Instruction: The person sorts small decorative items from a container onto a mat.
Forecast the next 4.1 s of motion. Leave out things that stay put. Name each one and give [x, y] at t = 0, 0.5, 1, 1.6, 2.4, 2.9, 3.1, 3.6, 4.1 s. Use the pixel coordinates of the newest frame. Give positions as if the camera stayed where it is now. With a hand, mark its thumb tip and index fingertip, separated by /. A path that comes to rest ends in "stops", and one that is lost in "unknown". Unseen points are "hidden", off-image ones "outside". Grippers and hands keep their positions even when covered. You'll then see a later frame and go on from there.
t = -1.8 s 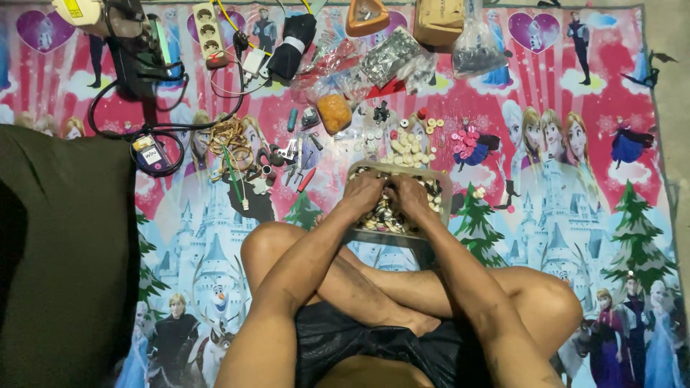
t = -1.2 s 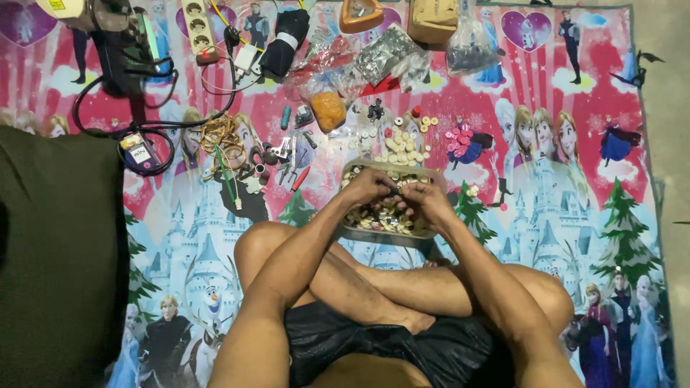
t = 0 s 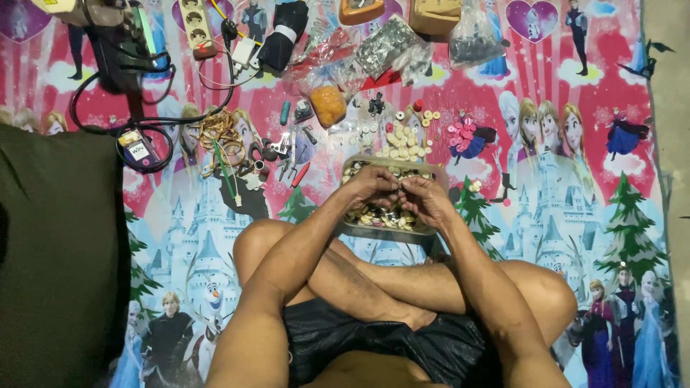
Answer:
handful of black buttons: [390, 194] [394, 189] [397, 188] [401, 184] [404, 185] [384, 128] [378, 109] [378, 106] [378, 102]
left hand: [397, 186]/[397, 182] [393, 183]/[394, 179] [393, 181]/[401, 180] [397, 176]/[404, 173] [381, 158]/[389, 158] [386, 156]/[390, 152] [379, 149]/[383, 140] [376, 137]/[380, 132] [380, 158]/[382, 156]
right hand: [403, 183]/[400, 183] [406, 188]/[407, 179] [401, 183]/[397, 179] [405, 174]/[396, 171] [410, 173]/[399, 173] [390, 132]/[388, 123] [384, 111]/[378, 107] [377, 92]/[374, 87] [414, 157]/[413, 150]

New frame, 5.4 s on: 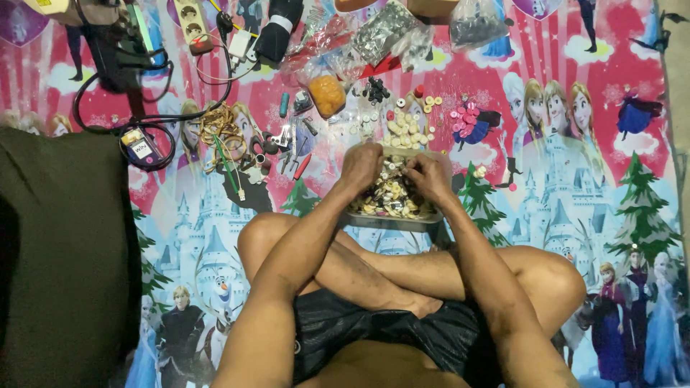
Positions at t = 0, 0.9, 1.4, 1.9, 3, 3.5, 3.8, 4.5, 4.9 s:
small black button: hidden hidden hidden [392, 157] [366, 81] hidden hidden hidden hidden
left hand: [381, 162]/[380, 162] [379, 163]/[377, 160] [372, 159]/[373, 161] [388, 161]/[390, 156] [361, 84]/[368, 81] [371, 155]/[374, 152] [381, 184]/[384, 181] [368, 196]/[376, 194] [377, 200]/[376, 197]
right hand: [404, 175]/[407, 173] [406, 177]/[406, 175] [407, 172]/[409, 169] [406, 161]/[407, 159] [385, 80]/[377, 70] [442, 165]/[437, 157] [432, 185]/[430, 179] [390, 205]/[386, 198] [392, 201]/[392, 199]

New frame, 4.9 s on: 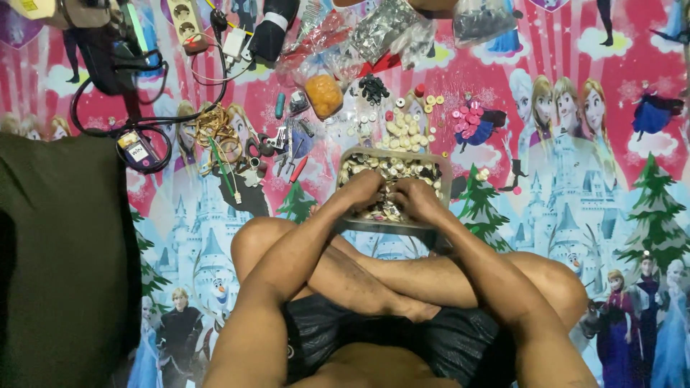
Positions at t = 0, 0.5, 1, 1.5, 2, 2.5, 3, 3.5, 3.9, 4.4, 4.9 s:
cream button: hidden hidden hidden [406, 174] [419, 125] hidden hidden hidden hidden hidden hidden
left hand: [379, 196]/[378, 193] [376, 195]/[375, 195] [384, 187]/[386, 186] [401, 175]/[402, 174] [391, 152]/[394, 148] [388, 155]/[391, 154] [390, 180]/[393, 176] [387, 181]/[387, 185] [393, 180]/[395, 179] [402, 176]/[400, 180] [402, 175]/[402, 181]
right hand: [394, 197]/[394, 196] [405, 189]/[404, 187] [406, 185]/[406, 180] [407, 173]/[409, 169] [417, 130]/[418, 125] [426, 136]/[424, 129] [405, 173]/[404, 168] [405, 177]/[405, 177] [411, 182]/[412, 176] [413, 176]/[413, 170] [407, 177]/[409, 175]

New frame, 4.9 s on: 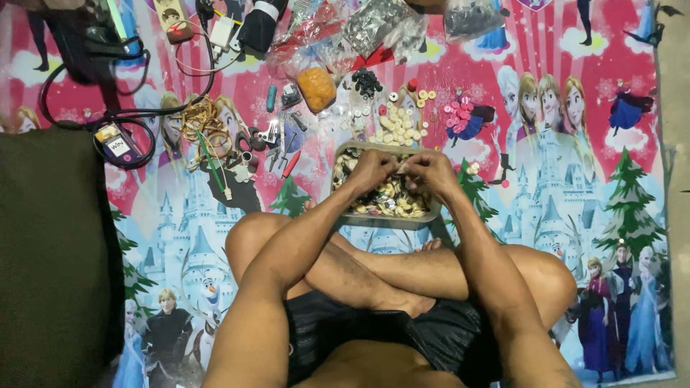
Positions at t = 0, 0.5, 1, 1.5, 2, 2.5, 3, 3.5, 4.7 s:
round cream button: hidden hidden [411, 164] [406, 152] [406, 150] [401, 151] [396, 147] [416, 133] [428, 107]
left hand: [397, 168]/[397, 174] [408, 187]/[412, 183] [407, 168]/[409, 168] [395, 154]/[398, 149] [401, 156]/[403, 149] [400, 154]/[396, 143] [391, 146]/[392, 147] [396, 157]/[398, 159] [388, 154]/[385, 151]
right hand: [402, 170]/[404, 168] [423, 173]/[423, 168] [415, 166]/[418, 162] [412, 157]/[412, 151] [405, 156]/[405, 146] [399, 160]/[399, 144] [399, 155]/[397, 143] [419, 138]/[420, 132] [432, 108]/[435, 109]

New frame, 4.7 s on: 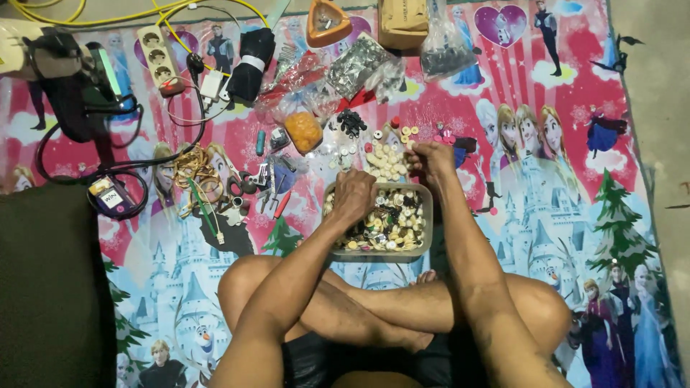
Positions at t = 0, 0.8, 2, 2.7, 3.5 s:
round cream button: [411, 145] [413, 114] stops
left hand: [376, 191]/[373, 187] [376, 188]/[375, 184] [375, 207]/[376, 209] [385, 202]/[386, 196] [385, 197]/[387, 193]
right hand: [415, 145]/[419, 146] [424, 118]/[425, 116] [401, 205]/[405, 205] [392, 202]/[391, 197] [394, 193]/[394, 191]

